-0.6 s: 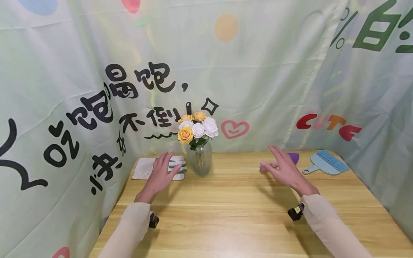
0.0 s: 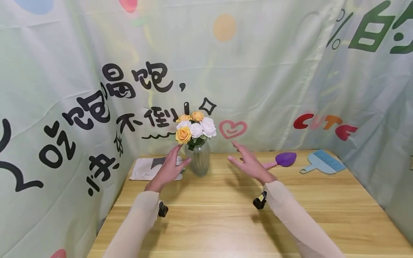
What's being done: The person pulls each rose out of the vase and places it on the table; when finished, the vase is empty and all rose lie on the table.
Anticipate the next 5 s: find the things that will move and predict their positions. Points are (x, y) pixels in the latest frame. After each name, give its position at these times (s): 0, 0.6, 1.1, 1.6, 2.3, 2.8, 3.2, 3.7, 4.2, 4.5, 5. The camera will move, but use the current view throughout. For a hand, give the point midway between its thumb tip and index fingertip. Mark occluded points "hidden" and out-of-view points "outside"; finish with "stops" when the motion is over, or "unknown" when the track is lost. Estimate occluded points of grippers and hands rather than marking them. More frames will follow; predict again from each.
ribbed glass vase: (199, 161) (199, 161) (200, 160) (203, 164) (210, 180) (213, 188) stops
white rose: hidden hidden hidden hidden (222, 138) (226, 145) stops
white rose: (209, 129) (209, 129) (211, 128) (215, 133) (227, 148) (233, 156) (228, 156) stops
orange rose: (197, 116) (197, 116) (198, 116) (201, 120) (211, 132) (216, 138) (221, 137) stops
white rose: (196, 130) (196, 130) (198, 130) (202, 135) (212, 150) (215, 158) (212, 159) stops
yellow-orange rose: (183, 135) (183, 135) (186, 135) (189, 140) (197, 157) (200, 167) (195, 163) stops
left hand: (189, 151) (194, 151) (194, 152) (196, 157) (203, 172) (206, 179) stops
right hand: (233, 149) (213, 151) (211, 150) (214, 155) (225, 170) (228, 179) (230, 173) (226, 172) (225, 169) (228, 163) (230, 164)

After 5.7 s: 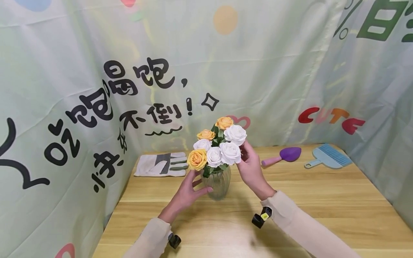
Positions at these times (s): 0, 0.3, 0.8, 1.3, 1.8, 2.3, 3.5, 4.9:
white rose: (236, 135) (239, 130) (244, 126) (263, 111) (300, 89) (337, 86) (335, 170) (330, 178)
right hand: (235, 145) (240, 142) (239, 139) (252, 124) (281, 105) (322, 109) (344, 186) (326, 155)

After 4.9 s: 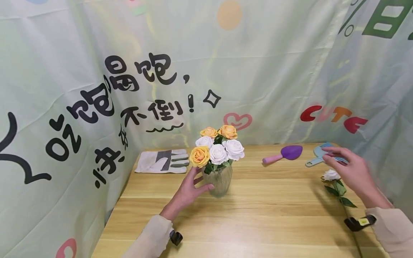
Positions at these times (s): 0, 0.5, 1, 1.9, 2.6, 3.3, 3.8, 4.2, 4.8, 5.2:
white rose: (235, 150) (235, 150) (235, 150) (239, 131) (263, 105) (327, 83) (321, 127) (307, 160) (304, 174) (300, 173)
right hand: (328, 154) (280, 144) (243, 159) (234, 150) (251, 126) (310, 106) (319, 145) (312, 178) (312, 188) (313, 183)

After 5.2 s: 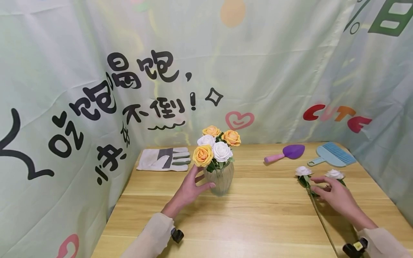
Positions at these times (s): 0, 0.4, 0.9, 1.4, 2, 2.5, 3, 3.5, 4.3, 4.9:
orange rose: (231, 138) (231, 138) (231, 138) (231, 138) (231, 138) (237, 124) (249, 112) (314, 76) (313, 140) (283, 168)
right hand: (315, 183) (311, 166) (277, 147) (240, 158) (234, 157) (234, 146) (240, 136) (290, 103) (311, 162) (290, 187)

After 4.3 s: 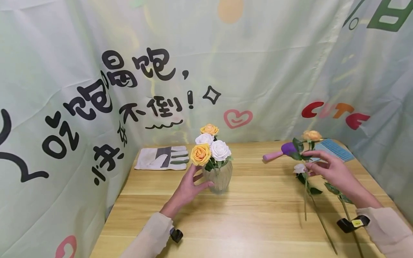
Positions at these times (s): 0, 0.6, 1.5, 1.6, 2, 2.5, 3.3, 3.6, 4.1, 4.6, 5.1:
orange rose: (312, 138) (281, 166) (278, 169) stops
white rose: (220, 150) (220, 150) (220, 150) (220, 150) (220, 150) (219, 150) (234, 118) (251, 104) (304, 89) (264, 141) (251, 166)
right hand: (309, 160) (288, 184) (283, 161) (278, 155) (248, 149) (223, 164) (232, 140) (245, 123) (290, 109) (268, 155) (256, 179)

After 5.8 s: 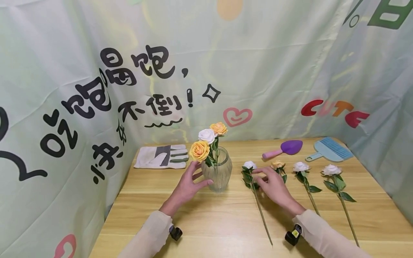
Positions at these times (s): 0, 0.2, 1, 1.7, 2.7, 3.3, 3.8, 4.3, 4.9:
ribbed glass vase: (217, 173) (217, 173) (219, 173) (233, 175) stops
yellow-orange rose: (199, 150) (199, 150) (202, 151) (218, 153) (216, 152) (221, 154) (223, 153) (203, 139) (201, 122)
left hand: (212, 169) (212, 169) (214, 169) (228, 171) (221, 165) (223, 163) (226, 166) (213, 154) (215, 139)
right hand: (257, 174) (256, 165) (234, 166) (249, 169) (243, 166) stops

